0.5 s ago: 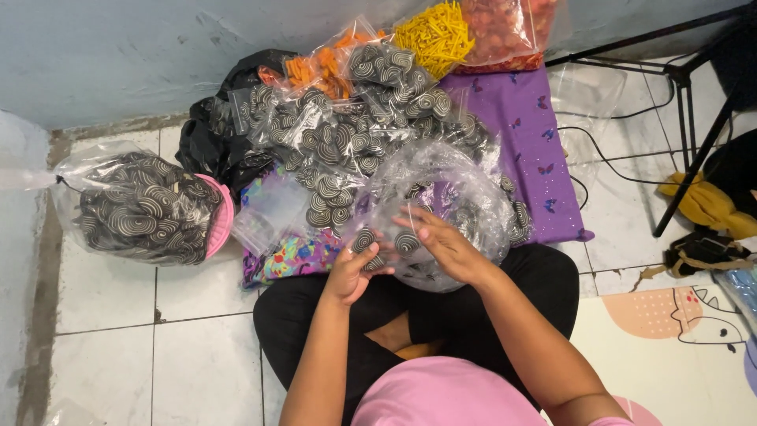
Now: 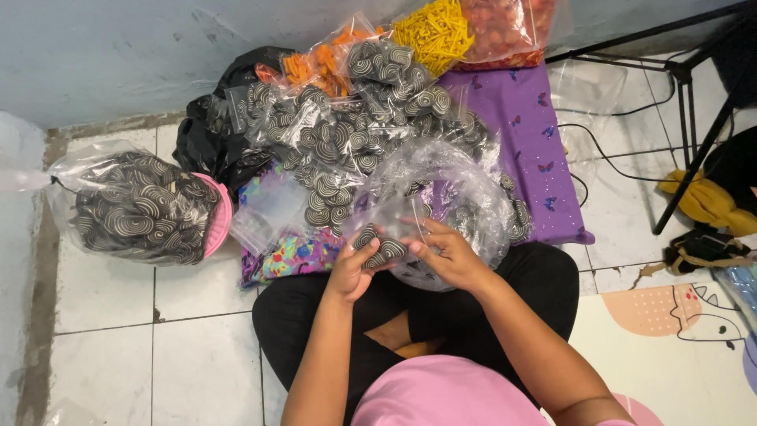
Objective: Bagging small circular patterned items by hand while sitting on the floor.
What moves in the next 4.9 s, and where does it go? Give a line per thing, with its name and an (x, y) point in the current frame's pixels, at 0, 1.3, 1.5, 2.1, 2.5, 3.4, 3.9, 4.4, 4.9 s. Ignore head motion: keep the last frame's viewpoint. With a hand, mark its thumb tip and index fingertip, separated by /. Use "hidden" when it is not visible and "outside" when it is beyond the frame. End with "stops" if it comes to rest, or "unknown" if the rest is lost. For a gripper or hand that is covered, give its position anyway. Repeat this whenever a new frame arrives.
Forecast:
small clear bag of swirl crackers: (383, 244) (366, 241) (369, 242) (371, 241) (372, 241) (383, 245) stops
round black-and-white swirl cracker: hidden (420, 218) (417, 217) (408, 222) (417, 216) (396, 236) (395, 234) hidden hidden
left hand: (376, 240)/(379, 230) (356, 237)/(363, 238) (359, 239)/(366, 240) (358, 236)/(365, 238) (357, 237)/(364, 238) (390, 257)/(385, 245) (384, 249)/(381, 242) (382, 248)/(380, 244) (378, 248)/(375, 244)
right hand: (411, 242)/(398, 239) (428, 216)/(430, 204) (423, 213)/(427, 202) (413, 224)/(412, 208) (422, 223)/(423, 205) (401, 245)/(409, 225) (403, 249)/(405, 241) (419, 229)/(410, 229) (413, 225)/(395, 228)

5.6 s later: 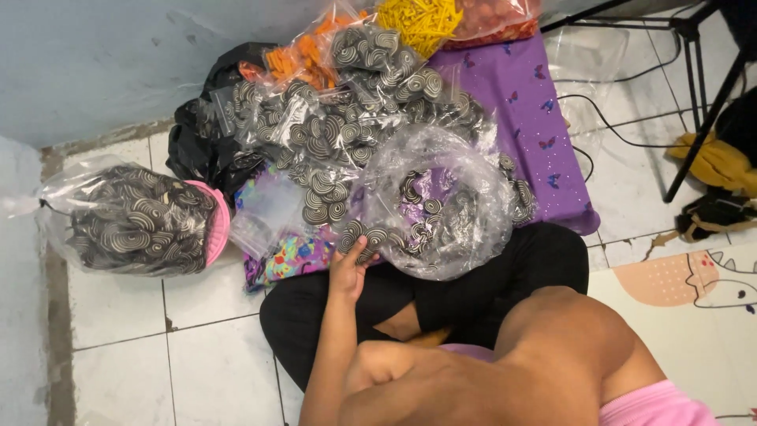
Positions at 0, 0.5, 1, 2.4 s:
left hand: (366, 238)/(363, 235) (362, 237)/(365, 235) (359, 227)/(363, 218) (370, 233)/(365, 224)
right hand: (493, 387)/(446, 400) (426, 207)/(423, 190) (419, 221)/(411, 197) (423, 218)/(422, 197)

